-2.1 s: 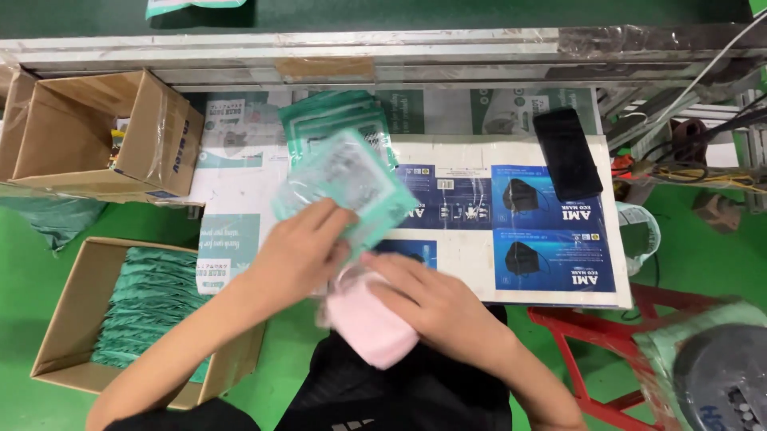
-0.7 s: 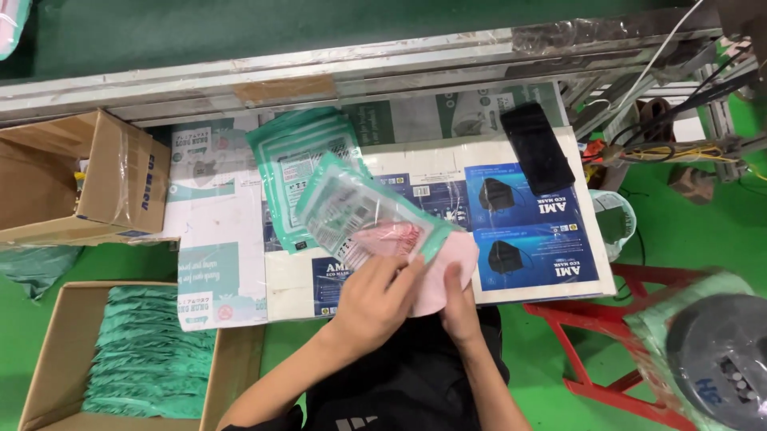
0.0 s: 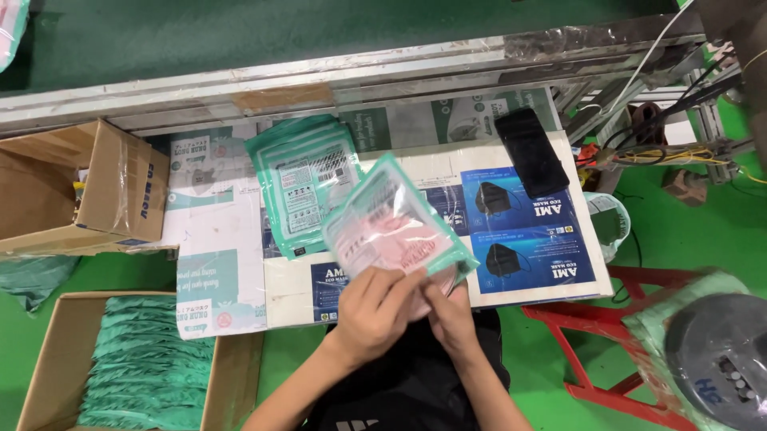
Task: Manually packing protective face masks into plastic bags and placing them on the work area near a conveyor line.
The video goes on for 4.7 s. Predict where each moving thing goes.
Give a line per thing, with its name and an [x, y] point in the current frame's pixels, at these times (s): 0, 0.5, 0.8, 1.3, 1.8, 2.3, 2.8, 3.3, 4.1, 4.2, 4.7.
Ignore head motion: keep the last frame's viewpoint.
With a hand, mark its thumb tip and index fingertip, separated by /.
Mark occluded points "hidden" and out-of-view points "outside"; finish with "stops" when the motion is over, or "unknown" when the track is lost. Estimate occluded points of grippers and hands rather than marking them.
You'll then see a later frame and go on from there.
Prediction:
green and clear plastic bag: [395, 232] [416, 260] [439, 290] [460, 294] [468, 262] [448, 229] [437, 220] [476, 231] [205, 19] stops
stack of pink masks: [401, 249] [406, 255] [416, 257] [433, 261] [455, 266] [441, 234] [427, 227] [469, 236] [204, 21] stops
stack of pink masks: hidden hidden outside outside outside outside outside outside outside outside [491, 22]
left hand: [416, 297]/[424, 275] [434, 309]/[434, 284] [420, 306]/[429, 290] [434, 301]/[447, 286] [434, 250]/[441, 232] [420, 204]/[417, 193] [401, 160]/[403, 156] [419, 155]/[431, 160] [478, 268]/[489, 266] [477, 267]/[490, 262] [443, 199]/[442, 188]
right hand: [426, 277]/[430, 253] [439, 297]/[442, 274] [463, 309]/[450, 287] [469, 299]/[470, 284] [485, 261]/[488, 250] [476, 231]/[480, 224] [501, 250]/[510, 237] [504, 257]/[531, 235] outside [363, 10]/outside [454, 63]/[474, 42]

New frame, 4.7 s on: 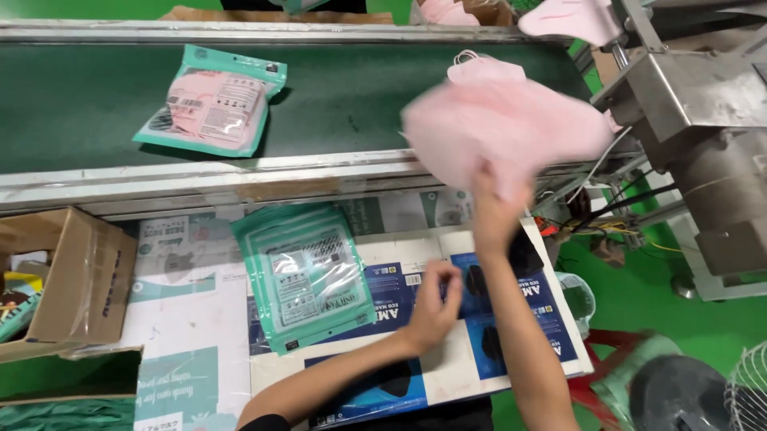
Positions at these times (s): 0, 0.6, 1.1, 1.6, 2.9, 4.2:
green and clear plastic bag: [308, 280] [308, 280] [308, 280] [308, 280] [332, 261] [442, 286]
stack of pink masks: [503, 132] [483, 265] [476, 325] [465, 319] [497, 332] [532, 430]
left hand: [463, 285]/[462, 274] [481, 291]/[484, 273] [477, 345]/[473, 300] [466, 345]/[460, 282] [341, 334]/[353, 304] [439, 343]/[471, 314]
right hand: [478, 166]/[494, 150] [488, 337]/[526, 284] [473, 346]/[527, 297] [458, 352]/[487, 294] [493, 358]/[506, 328] [515, 424]/[516, 376]

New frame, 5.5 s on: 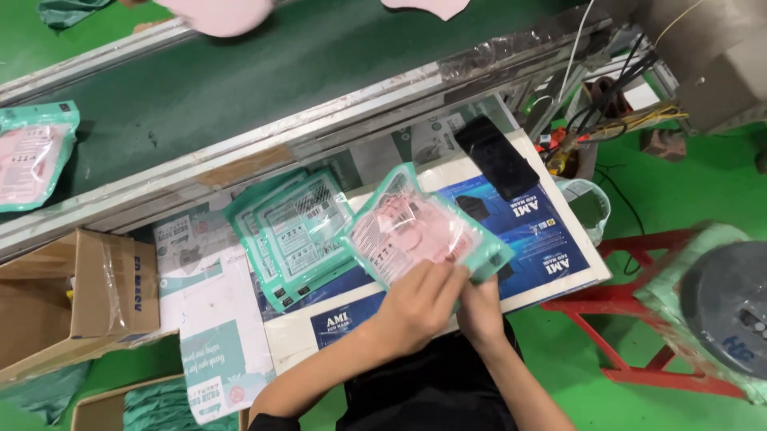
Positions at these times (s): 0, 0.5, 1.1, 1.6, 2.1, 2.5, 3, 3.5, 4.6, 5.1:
green and clear plastic bag: [422, 235] [458, 286] [390, 262] [388, 268] [373, 264] [363, 261] [310, 252] [70, 122] stops
stack of pink masks: [417, 237] [460, 295] hidden hidden [372, 279] [365, 273] [318, 264] [70, 121] stops
stack of pink masks: [427, 6] [427, 6] [427, 6] [427, 6] [427, 6] [427, 6] [427, 6] [427, 6] [427, 6] [317, 15]
left hand: [452, 304]/[465, 271] [447, 285]/[450, 266] [393, 280]/[392, 265] [371, 284]/[376, 255] [341, 274]/[345, 259] [300, 269]/[296, 260] [226, 279]/[185, 265] [362, 329]/[367, 315] [464, 329]/[468, 338] unknown
right hand: [454, 269]/[457, 252] [504, 290]/[490, 264] [437, 279]/[422, 257] [416, 271]/[402, 250] [407, 252]/[402, 235] [422, 244]/[415, 230] [380, 248]/[375, 235] [304, 76]/[312, 61] [312, 80]/[317, 71] [304, 52]/[299, 2]

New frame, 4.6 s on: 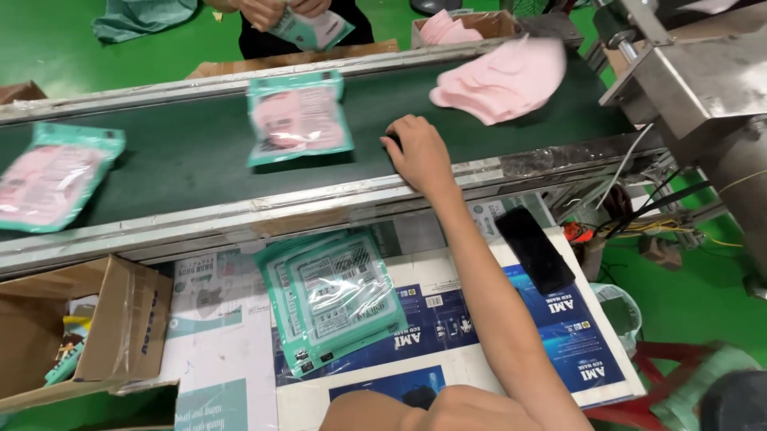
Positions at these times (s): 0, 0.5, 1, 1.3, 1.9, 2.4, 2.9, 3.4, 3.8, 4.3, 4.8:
green and clear plastic bag: [340, 292] [340, 292] [340, 292] [340, 292] [340, 292] [340, 292] [340, 292] [348, 278] [402, 330] [410, 288] [421, 302]
stack of pink masks: [497, 84] [392, 84] [479, 186] [470, 284] [445, 349] [437, 318] [524, 315] [428, 416] [420, 417] [487, 333] [429, 333]
right hand: [384, 142]/[391, 135] [374, 113]/[382, 72] [474, 219]/[494, 197] [474, 358]/[477, 325] [469, 361]/[502, 301] [453, 350]/[462, 315] [515, 337]/[529, 312] [460, 419]/[437, 384] [454, 411]/[439, 394] [489, 356]/[496, 323] [472, 342]/[455, 326]

